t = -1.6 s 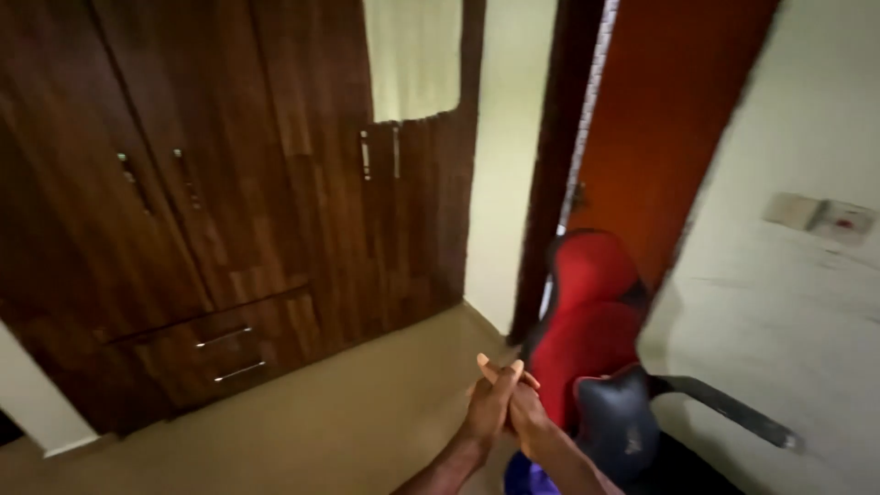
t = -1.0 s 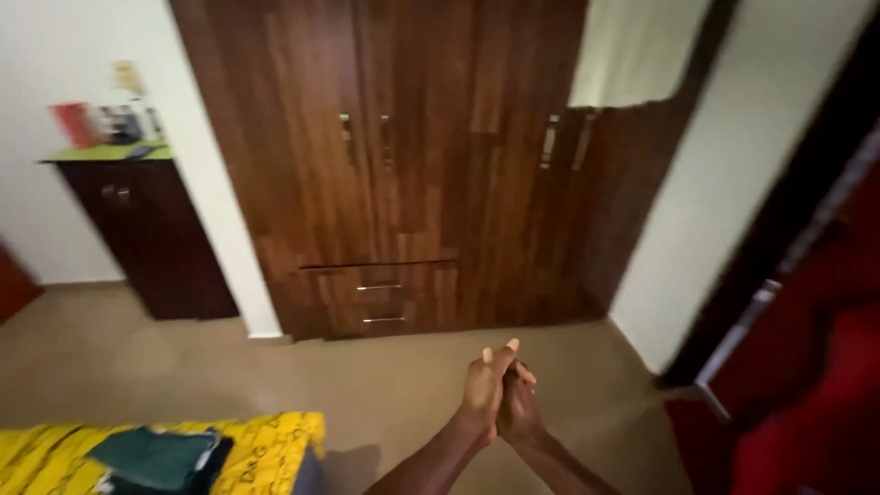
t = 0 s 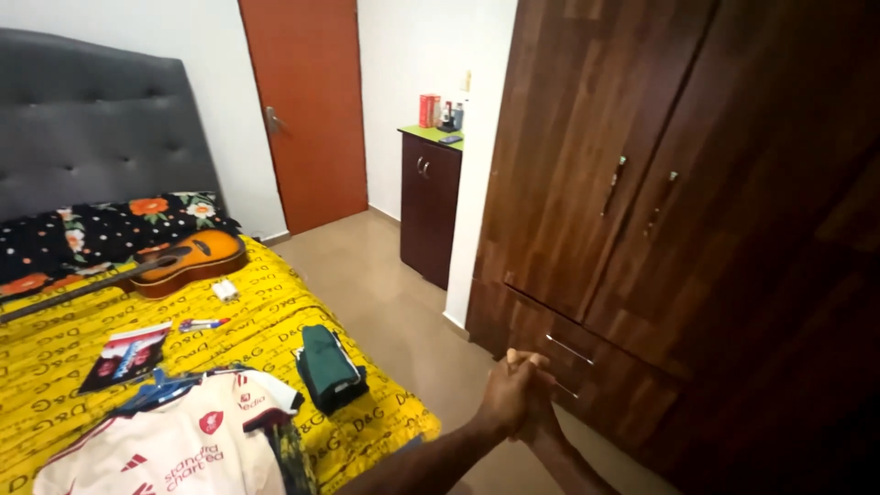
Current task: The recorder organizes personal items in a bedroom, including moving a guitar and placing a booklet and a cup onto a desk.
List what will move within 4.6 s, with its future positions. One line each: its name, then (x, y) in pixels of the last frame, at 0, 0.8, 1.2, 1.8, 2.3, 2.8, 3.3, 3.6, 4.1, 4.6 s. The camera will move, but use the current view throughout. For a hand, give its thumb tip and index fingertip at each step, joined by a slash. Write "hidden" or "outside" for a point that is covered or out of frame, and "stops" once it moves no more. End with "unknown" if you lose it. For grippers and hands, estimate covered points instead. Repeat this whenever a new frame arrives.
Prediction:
left hand: (530, 359)/(542, 362) (503, 256)/(507, 259) (470, 225)/(462, 226) (429, 219)/(428, 220) (401, 202)/(396, 201) (347, 184)/(343, 187) (312, 185)/(311, 188) (292, 184)/(290, 184) (275, 187)/(275, 188) (237, 187)/(233, 187)
right hand: (507, 379)/(505, 386) (485, 277)/(488, 275) (461, 252)/(459, 253) (455, 214)/(457, 221) (424, 197)/(427, 203) (377, 177)/(380, 183) (341, 174)/(346, 179) (321, 171)/(326, 176) (299, 173)/(302, 178) (262, 169)/(266, 174)

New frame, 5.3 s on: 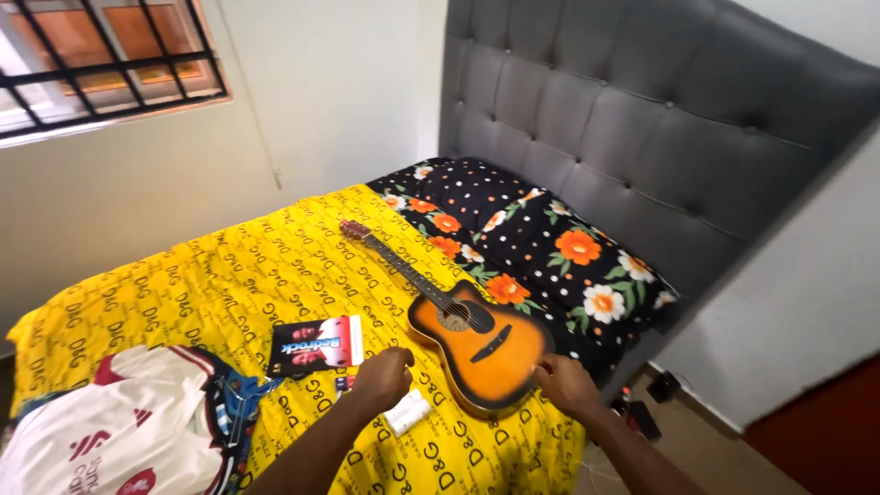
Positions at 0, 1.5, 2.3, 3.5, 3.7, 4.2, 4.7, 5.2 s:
orange sunburst acoustic guitar: (444, 302) (444, 302) (438, 297) (434, 267) (441, 247) (456, 233) (479, 250) (501, 252)
left hand: (406, 372)/(409, 363) (418, 323)/(411, 316) (412, 319)/(402, 307) (389, 316)/(376, 301) (395, 282)/(378, 274) (439, 190)/(404, 192) (491, 192)/(478, 195) (507, 197)/(488, 198)
right hand: (532, 367)/(536, 371) (461, 286)/(467, 291) (425, 280)/(436, 266) (425, 263)/(434, 254) (433, 245)/(440, 237) (452, 232)/(461, 215) (473, 267)/(484, 240) (513, 196)/(509, 175)

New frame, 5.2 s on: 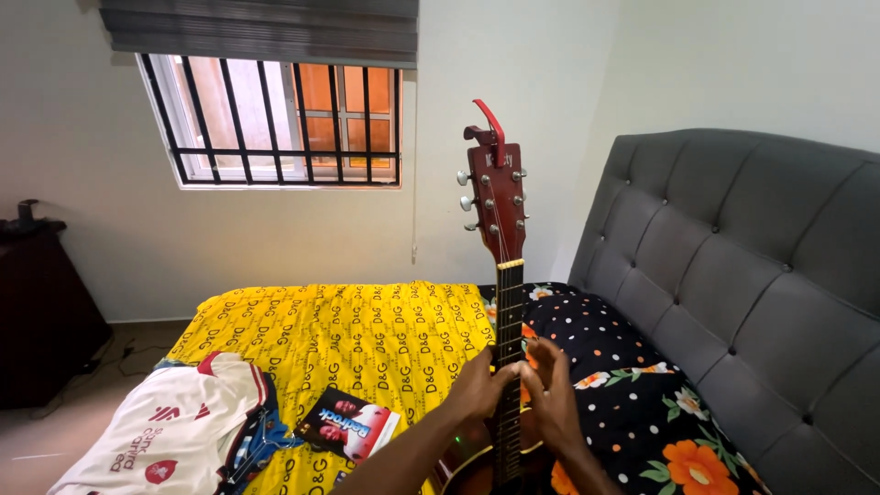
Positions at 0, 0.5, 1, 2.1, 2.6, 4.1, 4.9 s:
orange sunburst acoustic guitar: (509, 426) (502, 434) (436, 466) outside outside outside outside
left hand: (518, 366)/(506, 357) (510, 397)/(501, 383) (445, 428)/(442, 415) outside outside outside outside
right hand: (523, 368)/(538, 340) (484, 297)/(490, 286) (378, 329)/(397, 323) outside unknown

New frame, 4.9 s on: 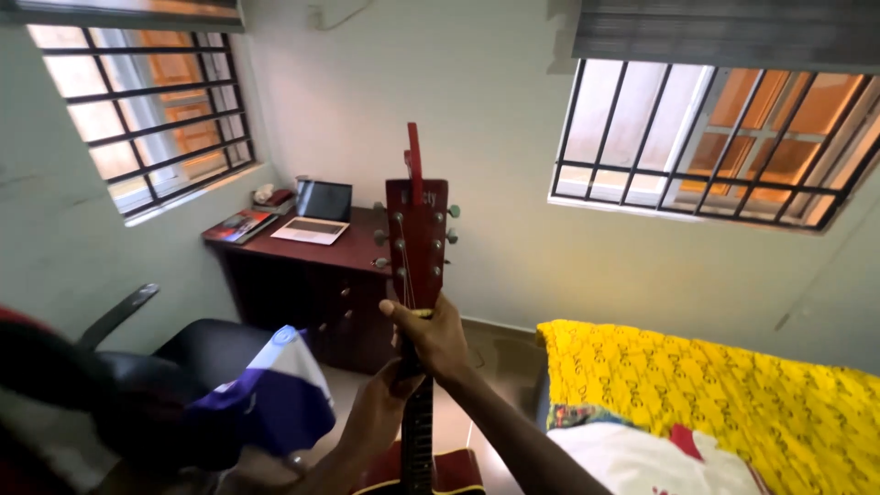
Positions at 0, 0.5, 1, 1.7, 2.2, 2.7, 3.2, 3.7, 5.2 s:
orange sunburst acoustic guitar: (417, 440) (441, 327) (446, 265) (478, 230) (494, 233) (496, 234) (491, 237) (491, 247) (484, 246)
left hand: (420, 372)/(420, 371) (447, 297)/(453, 291) (462, 245)/(465, 245) (475, 227)/(472, 219) (481, 229)/(476, 220) (478, 230)/(473, 223) stops
right hand: (386, 306)/(403, 305) (429, 241)/(438, 244) (447, 205)/(451, 212) (485, 193)/(485, 197) (496, 203)/(500, 210) (499, 212)/(505, 218) (498, 218)/(506, 224) (496, 230)/(502, 235) (483, 229)/(493, 235)

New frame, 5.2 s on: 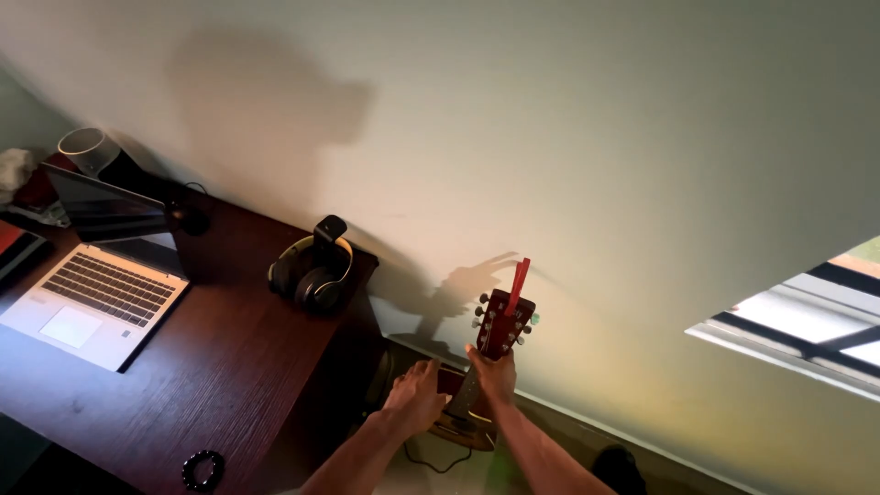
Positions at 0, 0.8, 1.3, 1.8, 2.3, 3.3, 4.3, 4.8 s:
left hand: (446, 399)/(436, 361) (442, 398)/(432, 360) (441, 395)/(430, 357) (437, 393)/(424, 352) (434, 391)/(433, 351) (518, 459)/(534, 443) outside outside
right hand: (468, 346)/(490, 344) (468, 349)/(496, 347) (470, 345)/(478, 341) (469, 346)/(488, 345) (507, 379)/(531, 366) outside outside outside

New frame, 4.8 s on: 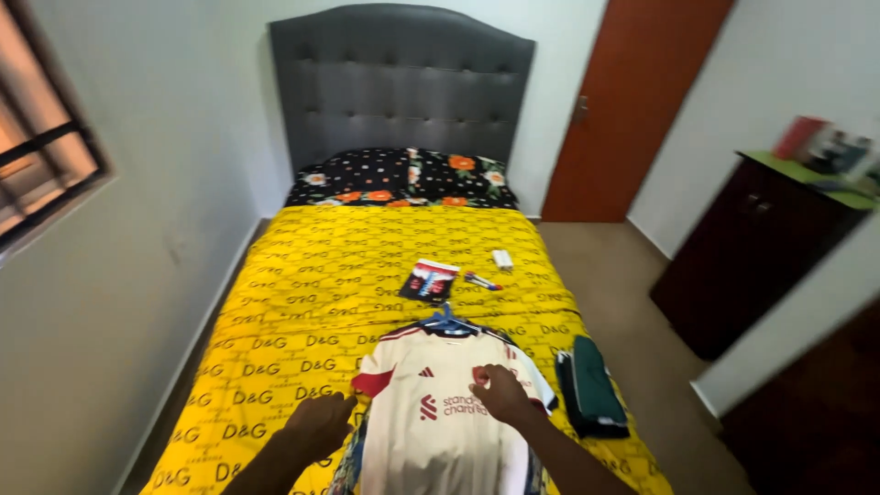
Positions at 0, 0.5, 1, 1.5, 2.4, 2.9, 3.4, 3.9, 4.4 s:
left hand: (350, 431)/(350, 408) (411, 412)/(414, 388) (496, 436)/(499, 413) (640, 442)/(634, 422) (697, 343)/(693, 330) (694, 324)/(694, 312) (720, 302)/(712, 292) (727, 298)/(719, 285) (686, 251)/(679, 242)
right hand: (471, 389)/(481, 381) (552, 430)/(566, 420) (643, 482)/(660, 474) outside (868, 410)/(878, 407) (845, 361)/(851, 356) (827, 319)/(830, 315) (833, 302)/(834, 299) (778, 242)/(780, 240)

